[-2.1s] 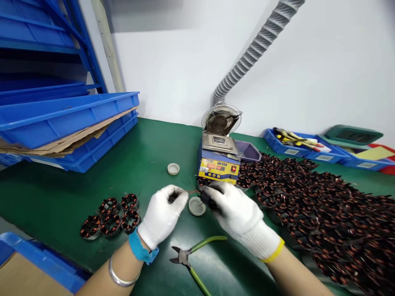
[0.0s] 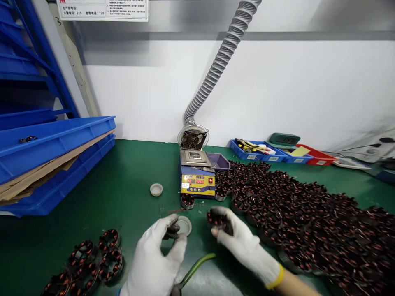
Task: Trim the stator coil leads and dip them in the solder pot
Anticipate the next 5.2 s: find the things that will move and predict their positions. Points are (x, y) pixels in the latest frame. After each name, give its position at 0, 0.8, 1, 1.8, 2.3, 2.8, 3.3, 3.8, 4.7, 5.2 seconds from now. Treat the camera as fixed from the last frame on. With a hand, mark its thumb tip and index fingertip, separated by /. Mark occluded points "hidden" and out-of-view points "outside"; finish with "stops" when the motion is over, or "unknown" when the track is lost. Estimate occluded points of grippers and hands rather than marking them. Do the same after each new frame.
copper-wound stator coil: (218, 222) (209, 241) stops
copper-wound stator coil: (187, 201) (192, 203) (194, 204) (177, 246) (197, 270) (208, 276) (191, 258) (204, 228) (206, 231) (200, 215)
green-handled cutting pliers: (188, 280) (185, 284) (170, 278) stops
left hand: (177, 231)/(177, 219) (174, 261)/(178, 250) (180, 227)/(178, 219) (170, 214)/(180, 234) (199, 235)/(199, 253) (198, 233)/(212, 260) (184, 226)/(197, 256) (193, 255)/(178, 273) (182, 226)/(178, 237) (161, 208)/(163, 214)
right hand: (215, 226)/(210, 209) (191, 207)/(192, 203) (192, 214)/(191, 212) (208, 268)/(215, 280) (200, 242)/(202, 249) (217, 251)/(218, 266) (213, 258)/(191, 222) (217, 235)/(194, 211) (213, 234)/(199, 217) (209, 224)/(194, 205)

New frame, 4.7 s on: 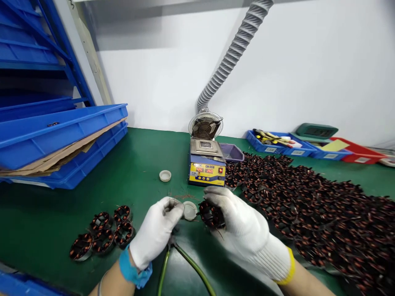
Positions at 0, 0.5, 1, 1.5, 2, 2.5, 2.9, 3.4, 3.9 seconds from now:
copper-wound stator coil: (212, 214) (207, 200) (197, 206) (195, 203) (203, 150) (212, 130) (210, 131) (242, 166) (222, 220)
left hand: (189, 207)/(184, 216) (169, 189)/(171, 196) (164, 188)/(168, 192) (163, 188)/(166, 191) (161, 190)/(167, 193) (166, 191)/(172, 196) (168, 192)/(173, 197) (169, 195)/(172, 197) (173, 195)/(171, 196)
right hand: (218, 218)/(205, 201) (216, 210)/(202, 191) (204, 212)/(195, 199) (188, 195)/(192, 197) (207, 152)/(200, 151) (213, 137)/(211, 132) (205, 137)/(212, 135) (235, 172)/(238, 159) (248, 218)/(235, 189)

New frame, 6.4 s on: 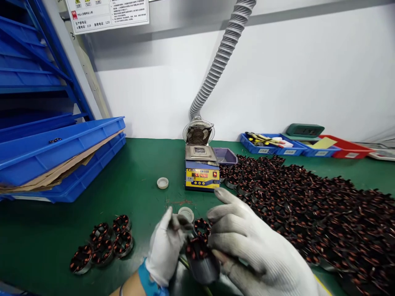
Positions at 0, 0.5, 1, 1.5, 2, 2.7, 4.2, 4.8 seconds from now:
copper-wound stator coil: (202, 258) (195, 237) (203, 221) (206, 221) (203, 206) (184, 208) (197, 138) (204, 135)
left hand: (178, 205)/(187, 220) (200, 231)/(209, 238) (194, 239)/(189, 245) (184, 218)/(174, 231) (165, 201)/(162, 217) (155, 196)/(159, 206) (152, 200)/(156, 207) (156, 199)/(160, 209)
right hand: (221, 243)/(213, 253) (216, 226)/(204, 202) (216, 226)/(197, 209) (217, 224)/(200, 206) (211, 211)/(196, 195) (182, 202)/(181, 204) (197, 140)/(198, 140) (200, 142)/(205, 137)

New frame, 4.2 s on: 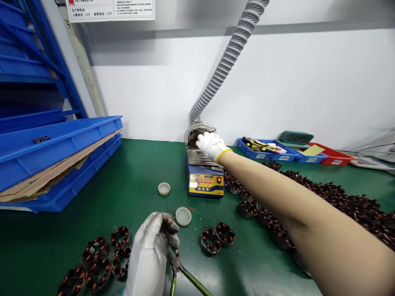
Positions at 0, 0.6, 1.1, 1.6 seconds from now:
copper-wound stator coil: (201, 141) (207, 139) (222, 147) (230, 217)
right hand: (202, 144)/(201, 144) (204, 146)/(208, 141) (217, 153)/(219, 144) (230, 219)/(227, 209)

